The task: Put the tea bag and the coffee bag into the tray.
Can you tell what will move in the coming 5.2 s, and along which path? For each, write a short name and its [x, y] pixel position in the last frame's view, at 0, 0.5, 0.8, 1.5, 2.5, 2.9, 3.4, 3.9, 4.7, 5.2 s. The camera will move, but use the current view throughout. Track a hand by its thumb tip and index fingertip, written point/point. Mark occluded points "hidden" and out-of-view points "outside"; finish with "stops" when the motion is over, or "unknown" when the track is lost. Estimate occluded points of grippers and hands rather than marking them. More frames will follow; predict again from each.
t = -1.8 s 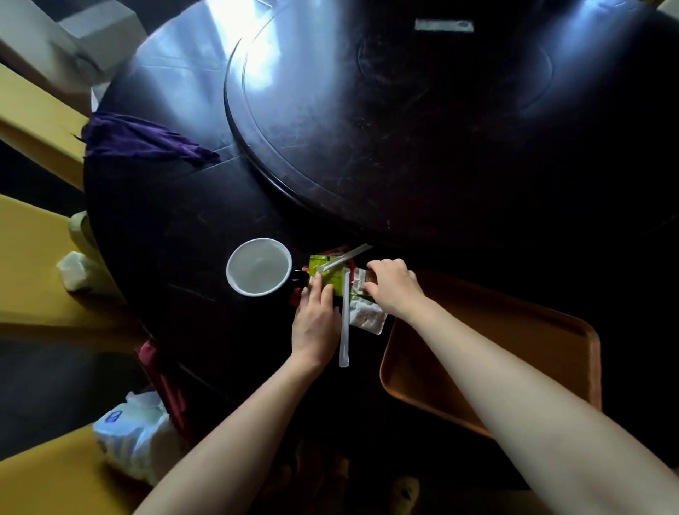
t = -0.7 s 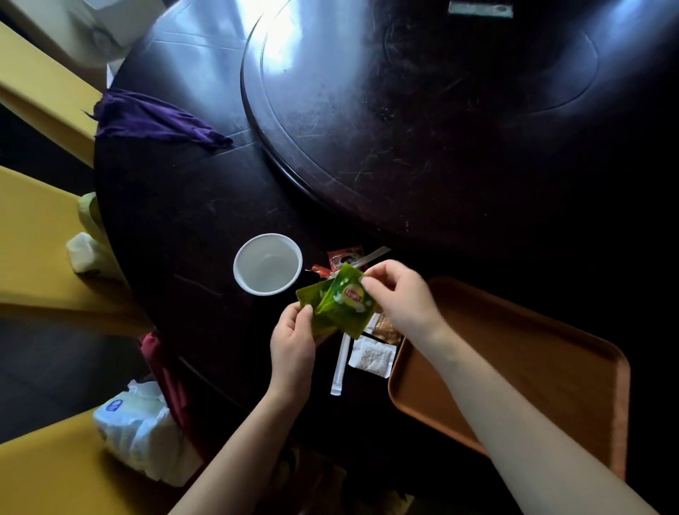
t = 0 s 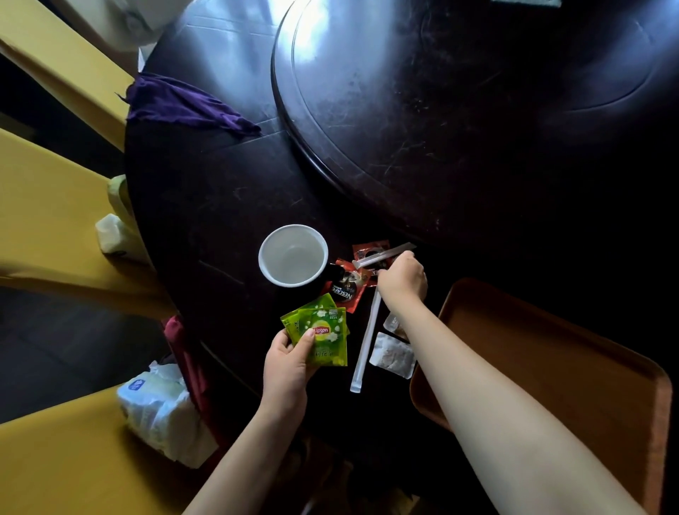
green Lipton tea bag: [304, 322] [310, 322] [311, 319] [300, 327] [470, 312] [505, 327] [479, 320] [481, 324] [490, 329] [490, 329]
green Lipton tea bag: [324, 336] [327, 337] [323, 317] [313, 322] [481, 335] [452, 328] [421, 322] [438, 327] [526, 357] [536, 374]
red Nescafe coffee sachet: [371, 254] [375, 297] [334, 338] [322, 343] [452, 342] [436, 339] [406, 334] [424, 336] [471, 353] [485, 364]
red Nescafe coffee sachet: [347, 285] [347, 285] [347, 285] [347, 283] [499, 383] [486, 376] [452, 370] [472, 374] [526, 393] [540, 408]
left hand: [312, 329]/[313, 321] [316, 328]/[322, 323] [332, 334]/[329, 323] [320, 342]/[314, 330] [476, 359]/[471, 337] [458, 352]/[450, 334] [419, 350]/[423, 333] [434, 352]/[441, 338] [491, 373]/[481, 358] [497, 379]/[501, 368]
right hand: [386, 270]/[399, 265] [390, 300]/[386, 304] [347, 332]/[360, 333] [364, 269]/[364, 264] [494, 332]/[491, 328] [524, 327]/[525, 326] [486, 321]/[500, 304] [479, 337]/[485, 320] [553, 354]/[554, 355] [559, 381]/[565, 366]

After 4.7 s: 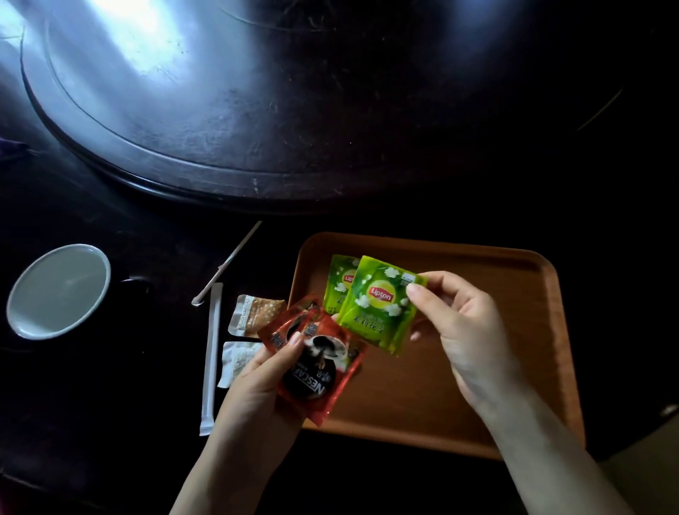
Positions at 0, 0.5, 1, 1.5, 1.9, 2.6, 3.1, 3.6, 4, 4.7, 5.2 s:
green Lipton tea bag: [381, 303] [398, 318] [401, 294] stops
red Nescafe coffee sachet: [289, 329] [316, 335] [286, 333] [288, 319] [285, 320] [350, 336] [391, 341] [378, 318] [372, 319] [464, 336] [502, 323]
red Nescafe coffee sachet: [319, 365] [347, 376] [320, 362] [320, 345] [316, 347] [403, 348] [468, 367] [464, 295] [459, 303] [500, 290] [500, 290]
left hand: [321, 345]/[328, 327] [341, 347]/[357, 328] [306, 341]/[317, 327] [307, 321]/[317, 314] [304, 323]/[314, 314] [372, 333]/[382, 318] [434, 354]/[423, 329] [385, 304]/[388, 295] [380, 303]/[381, 292] [460, 329]/[455, 312] [488, 339]/[469, 307]
right hand: [405, 287]/[402, 287] [422, 316]/[419, 295] [425, 272]/[418, 257] [398, 280]/[417, 246] [377, 314]/[396, 260] [399, 333]/[404, 301] [452, 349]/[456, 336] [463, 294]/[482, 292] [466, 301]/[485, 289] [472, 339]/[470, 338] [502, 348]/[501, 341]

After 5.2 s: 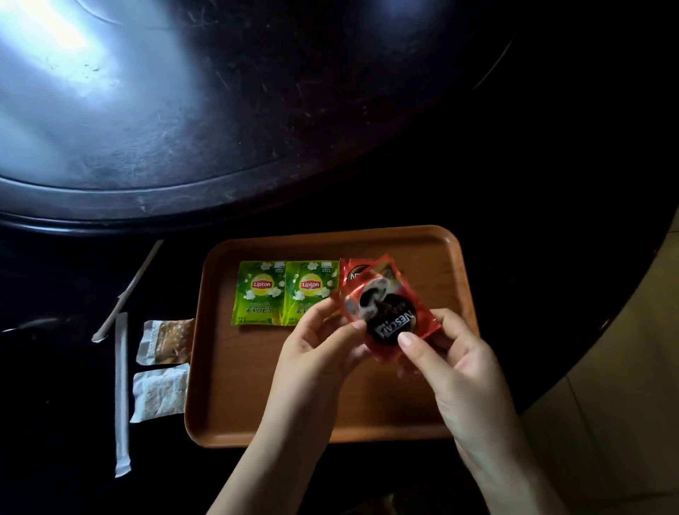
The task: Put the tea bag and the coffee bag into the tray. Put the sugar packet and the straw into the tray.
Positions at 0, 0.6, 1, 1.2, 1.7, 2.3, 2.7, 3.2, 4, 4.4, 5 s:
red Nescafe coffee sachet: [388, 309] [457, 314] [417, 291] [413, 292] stops
red Nescafe coffee sachet: [359, 272] [359, 272] [368, 287] [368, 288] [366, 289] [357, 294] stops
brown and white sugar packet: [165, 342] [165, 342] [165, 342] [165, 342] [165, 342] [165, 342] [158, 343] [152, 332] [142, 306] [130, 311] [110, 318]
brown and white sugar packet: [160, 393] [160, 393] [160, 393] [160, 393] [160, 393] [160, 393] [174, 390] [164, 391] [140, 269] [115, 292] [75, 270]
paper-wrapped straw: [122, 393] [122, 393] [122, 393] [122, 393] [122, 393] [122, 393] [122, 393] [122, 393] [114, 373] [105, 404] [59, 379]
paper-wrapped straw: [128, 291] [128, 291] [128, 291] [128, 291] [128, 291] [128, 291] [128, 291] [128, 291] [128, 291] [122, 294] [90, 301]
left hand: [375, 328]/[361, 298] [370, 314]/[373, 291] [374, 310]/[373, 285] [375, 309]/[372, 283] [373, 310]/[371, 282] [234, 325]/[242, 298] [166, 394]/[141, 361] [149, 390]/[140, 383] [119, 380]/[102, 370] [93, 385]/[98, 368] [53, 352]/[68, 333]
right hand: [394, 334]/[393, 326] [465, 289]/[464, 275] [422, 264]/[424, 245] [418, 273]/[429, 248] [404, 300]/[413, 263] [310, 306]/[312, 282] [149, 342]/[152, 313] [152, 332]/[145, 322] [125, 293]/[126, 287] [98, 296]/[101, 281] [40, 288]/[60, 298]

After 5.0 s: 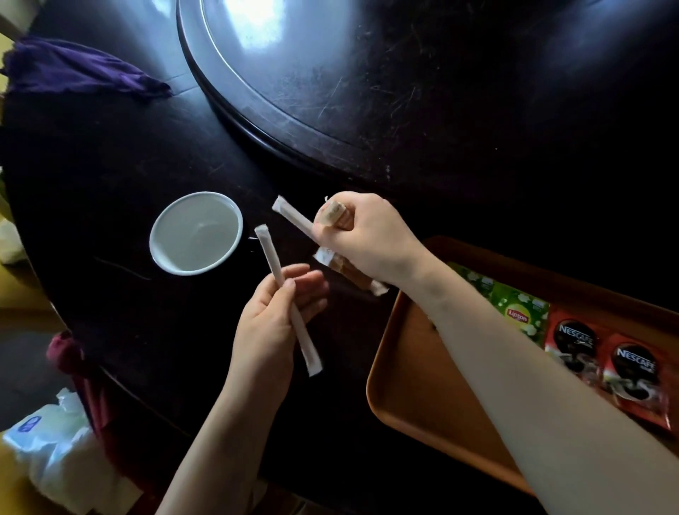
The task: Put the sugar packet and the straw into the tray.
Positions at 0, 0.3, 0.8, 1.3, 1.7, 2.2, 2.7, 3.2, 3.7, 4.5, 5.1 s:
brown and white sugar packet: [346, 268] [341, 283] [394, 312] [443, 382] [428, 375] stops
brown and white sugar packet: [333, 213] [362, 231] [466, 296] [501, 378] [467, 368] [489, 375] [502, 389] [527, 394] [503, 411] [494, 405] [559, 437]
paper-wrapped straw: [289, 301] [328, 292] [362, 320] [349, 337] [357, 328] [377, 336] [448, 366] [458, 378] [389, 344] [398, 359] [475, 367]
paper-wrapped straw: [329, 244] [334, 293] [366, 339] [350, 355] [358, 346] [378, 355] [446, 384] [451, 395] [392, 365] [401, 379] [490, 397]
left hand: [291, 276]/[313, 266] [321, 245]/[356, 241] [414, 327]/[409, 314] [369, 314]/[395, 325] [377, 306]/[403, 317] [419, 324]/[424, 327] [512, 390]/[512, 377] [524, 399]/[515, 386] [413, 327]/[441, 330] [424, 344]/[447, 347] [515, 369]/[533, 359]
right hand: [315, 220]/[323, 234] [328, 227]/[334, 240] [419, 292]/[416, 297] [465, 366]/[466, 373] [457, 354]/[460, 341] [453, 371]/[472, 340] [496, 392]/[485, 369] [532, 394]/[530, 390] [506, 404]/[528, 396] [492, 398]/[520, 374] [513, 434]/[504, 433]

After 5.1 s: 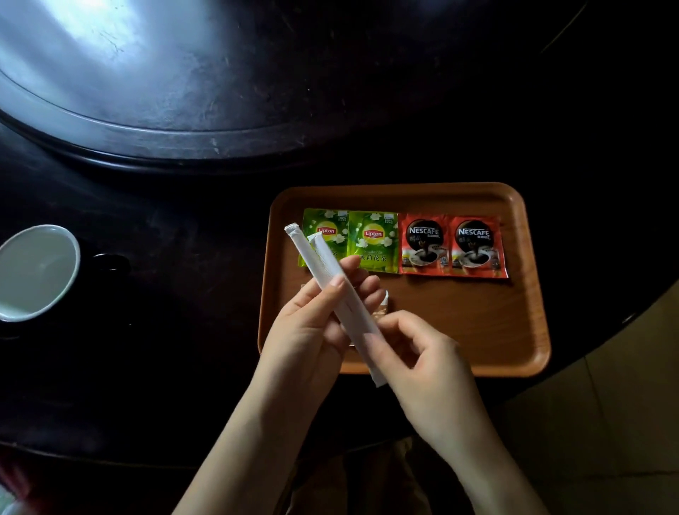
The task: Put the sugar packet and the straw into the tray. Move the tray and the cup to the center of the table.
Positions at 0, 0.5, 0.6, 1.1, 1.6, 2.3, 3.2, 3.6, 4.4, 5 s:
paper-wrapped straw: [330, 289] [335, 297] [325, 294] [330, 291] [361, 288] [450, 309] [459, 339] [462, 336] [381, 145] [381, 145]
paper-wrapped straw: [348, 309] [464, 285] [463, 300] [450, 307] [454, 303] [461, 303] stops
left hand: [350, 277]/[363, 262] [345, 272]/[359, 259] [334, 268]/[348, 255] [340, 267]/[353, 254] [363, 261]/[382, 245] [376, 282]/[377, 269] [268, 288]/[266, 253] [265, 289]/[264, 254] [262, 283]/[263, 252] [266, 297]/[268, 261]
right hand: [358, 331]/[355, 333] [494, 294]/[481, 281] [502, 298]/[492, 287] [476, 307]/[474, 299] [469, 303]/[463, 298] [503, 321]/[505, 316] [515, 330]/[513, 327] [525, 327]/[524, 323] [540, 299]/[543, 286] [542, 302]/[536, 305]

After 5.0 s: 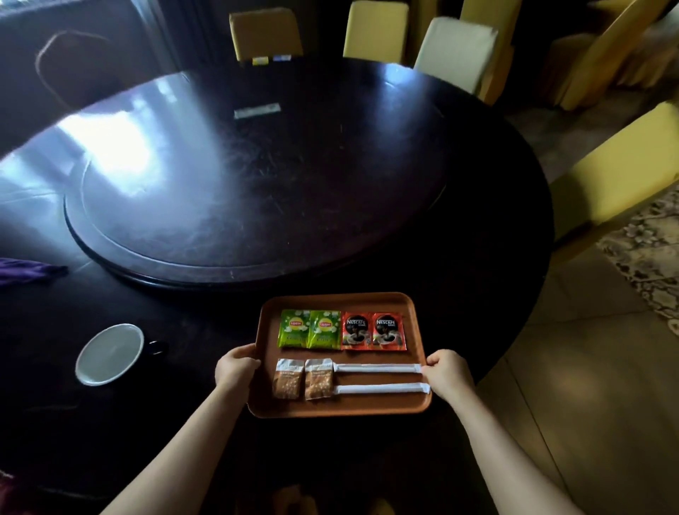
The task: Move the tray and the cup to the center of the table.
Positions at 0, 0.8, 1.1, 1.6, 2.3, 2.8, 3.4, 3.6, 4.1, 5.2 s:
brown rectangular tray: [338, 355] [318, 283] [298, 240] [289, 211] [291, 217] [280, 213] [290, 215] stops
black cup with white interior: [110, 355] [110, 355] [110, 355] [110, 355] [110, 355] [110, 355] [110, 355] [110, 355] [110, 350] [164, 210]
left hand: [259, 370]/[262, 347] [238, 316]/[240, 291] [217, 271]/[230, 247] [222, 229]/[234, 209] [223, 227]/[230, 212] [179, 241]/[179, 235] [64, 403]/[44, 387] [81, 412]/[54, 399] [83, 403]/[50, 393] [150, 322]/[125, 313]
right hand: [424, 366]/[423, 369] [400, 284]/[403, 284] [367, 239]/[371, 239] [346, 209]/[349, 210] [347, 216]/[345, 217] [305, 221]/[309, 209] [144, 362]/[150, 344] [151, 362]/[158, 355] [158, 344]/[157, 337] [197, 217]/[197, 218]

